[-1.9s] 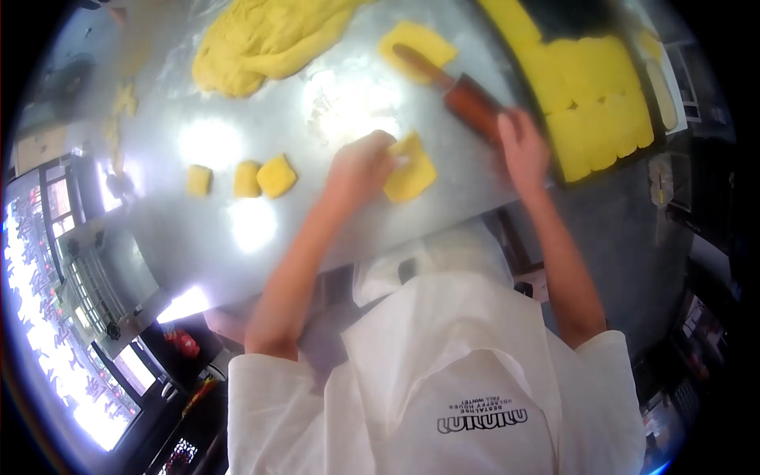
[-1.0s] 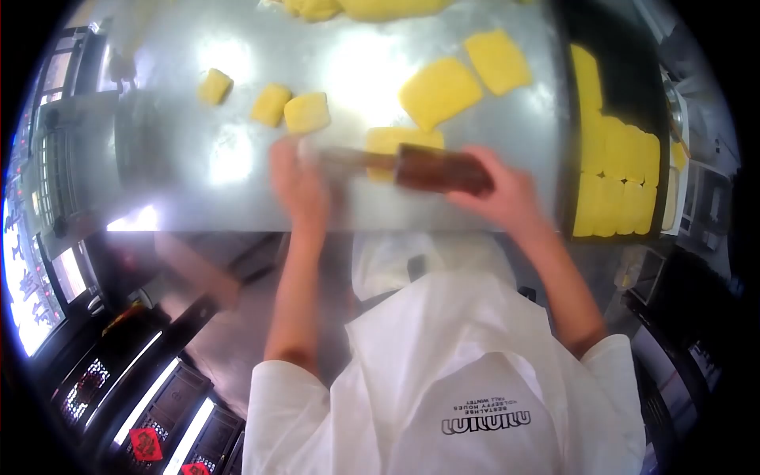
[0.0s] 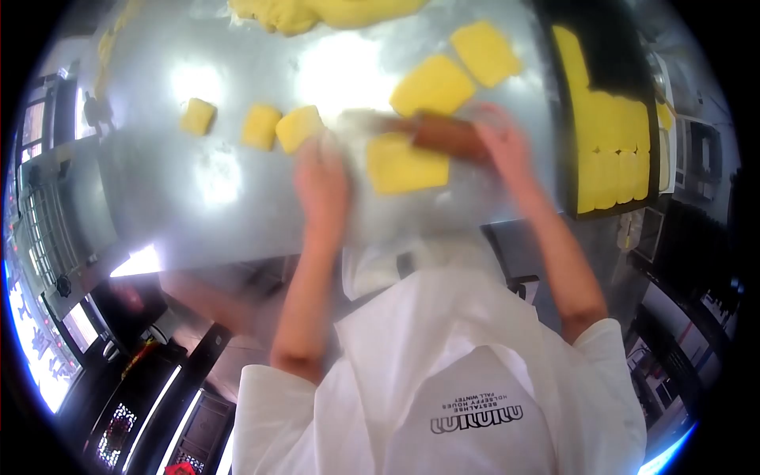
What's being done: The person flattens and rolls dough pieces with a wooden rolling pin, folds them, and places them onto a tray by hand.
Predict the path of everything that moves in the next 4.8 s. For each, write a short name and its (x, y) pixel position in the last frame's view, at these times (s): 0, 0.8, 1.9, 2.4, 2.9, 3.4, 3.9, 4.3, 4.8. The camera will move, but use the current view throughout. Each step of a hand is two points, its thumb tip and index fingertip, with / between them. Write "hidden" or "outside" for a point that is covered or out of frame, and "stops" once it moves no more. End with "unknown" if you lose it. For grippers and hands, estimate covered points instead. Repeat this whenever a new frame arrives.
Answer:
wooden rolling pin: (450, 137) (515, 119) (511, 125) (506, 120) (401, 159) (410, 181) (468, 150) (519, 130) (519, 128)
left hand: (341, 147)/(331, 141) (416, 212)/(428, 192) (438, 198)/(413, 154) (441, 196)/(417, 149) (334, 162)/(327, 176) (344, 187)/(337, 201) (358, 191)/(339, 162) (437, 223)/(415, 169) (387, 149)/(386, 124)
right hand: (475, 126)/(481, 111) (545, 139)/(541, 135) (529, 143)/(533, 134) (523, 138)/(529, 131) (419, 172)/(422, 129) (423, 194)/(428, 141) (487, 155)/(490, 141) (534, 144)/(534, 139) (517, 171)/(526, 148)

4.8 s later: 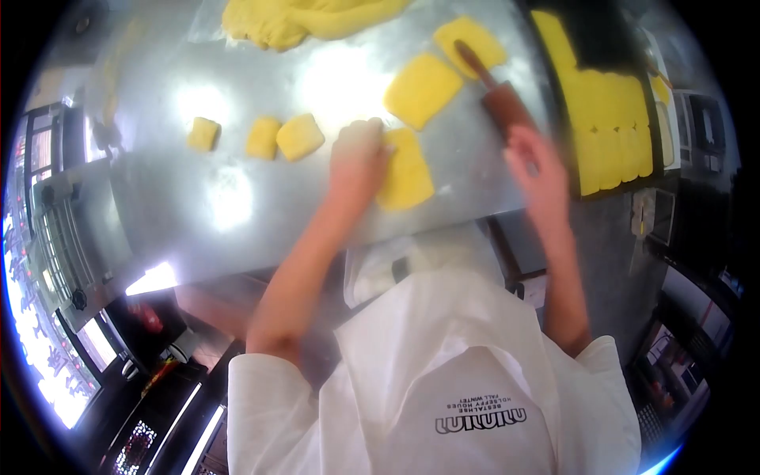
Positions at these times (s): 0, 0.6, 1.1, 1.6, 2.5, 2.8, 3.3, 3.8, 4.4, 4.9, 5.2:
flat yellow dough piece: (401, 170) (467, 171) (579, 72) (585, 43) (586, 46) (592, 43) (589, 43) (591, 41) (593, 44) stops
left hand: (382, 147)/(378, 124) (461, 172)/(461, 157) (580, 42)/(570, 36) (584, 25)/(577, 21) (578, 23)/(579, 15) (593, 61)/(593, 38) (590, 69)/(583, 37) (597, 90)/(592, 62) (601, 70)/(595, 37) (593, 52)/(591, 32) (593, 73)/(593, 49)
right hand: (509, 154)/(516, 130) (463, 195)/(455, 163) (588, 87)/(579, 88) (593, 55)/(590, 61) (602, 67)/(608, 76) (594, 35)/(597, 32) (588, 24)/(586, 19) (595, 38)/(589, 36) (600, 31)/(595, 22) (609, 40)/(605, 29) (610, 60)/(607, 48)

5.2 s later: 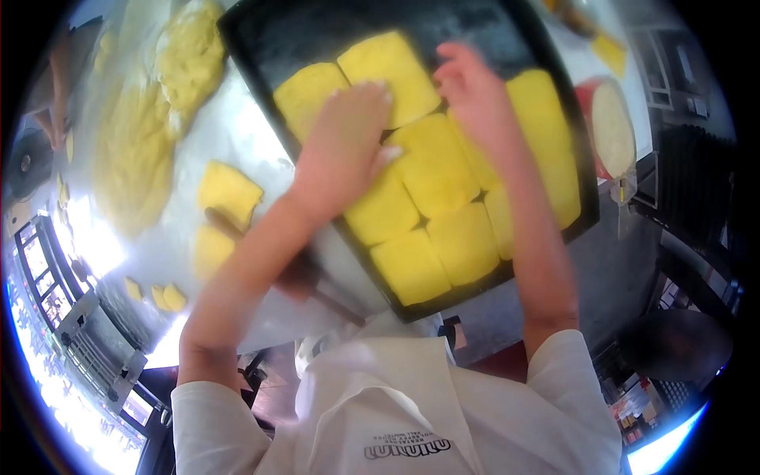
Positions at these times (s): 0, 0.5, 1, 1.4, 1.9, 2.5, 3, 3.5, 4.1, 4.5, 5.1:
wooden rolling pin: (289, 274) (289, 274) (289, 274) (289, 274) (289, 274) (289, 274) (289, 274) (289, 274) (336, 234) (325, 242) (333, 240)
flat yellow dough piece: (389, 78) (380, 80) (370, 87) (375, 89) (376, 85) (379, 82) (383, 76) (390, 91) stops
flat yellow dough piece: (213, 252) (213, 252) (213, 252) (213, 252) (213, 252) (213, 252) (213, 252) (213, 252) (213, 252) (231, 243) (211, 310)
left hand: (390, 146)/(385, 95) (373, 221)/(386, 189) (332, 300)/(344, 279) (347, 307)/(356, 292) (350, 309)/(362, 292) (346, 303)/(354, 288) (348, 304)/(360, 290) (241, 327)/(239, 313) (209, 242)/(194, 226) (218, 226)/(210, 210) (222, 318)/(214, 306)
right hand: (447, 80)/(443, 54) (423, 70)/(412, 56) (396, 59)/(395, 79) (401, 36)/(395, 54) (341, 107)/(360, 115) (382, 123)/(401, 108) (383, 125)/(400, 106) (286, 305)/(284, 269) (356, 266)/(351, 236) (343, 280)/(346, 249) (337, 273)/(348, 244)

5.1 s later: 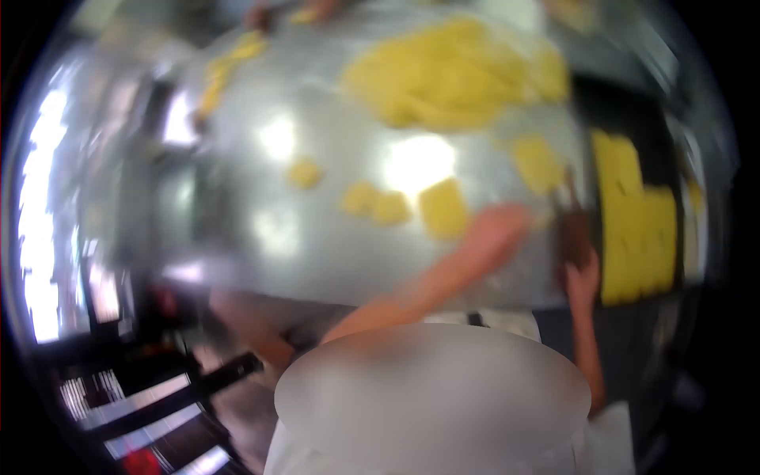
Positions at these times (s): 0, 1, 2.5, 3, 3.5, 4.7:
wooden rolling pin: (576, 237) (579, 236) (546, 245) (577, 226) (572, 221) (579, 221)
flat yellow dough piece: (522, 222) (521, 253) (536, 259) (545, 259) (585, 244) (550, 244)
left hand: (513, 239)/(523, 222) (559, 279)/(558, 239) (517, 206)/(516, 198) (515, 241)/(511, 234) (551, 278)/(562, 266) (550, 290)/(561, 245)
right hand: (570, 262)/(583, 244) (575, 265)/(588, 250) (580, 244)/(580, 237) (600, 245)/(587, 246) (584, 244)/(585, 237) (585, 246)/(587, 239)

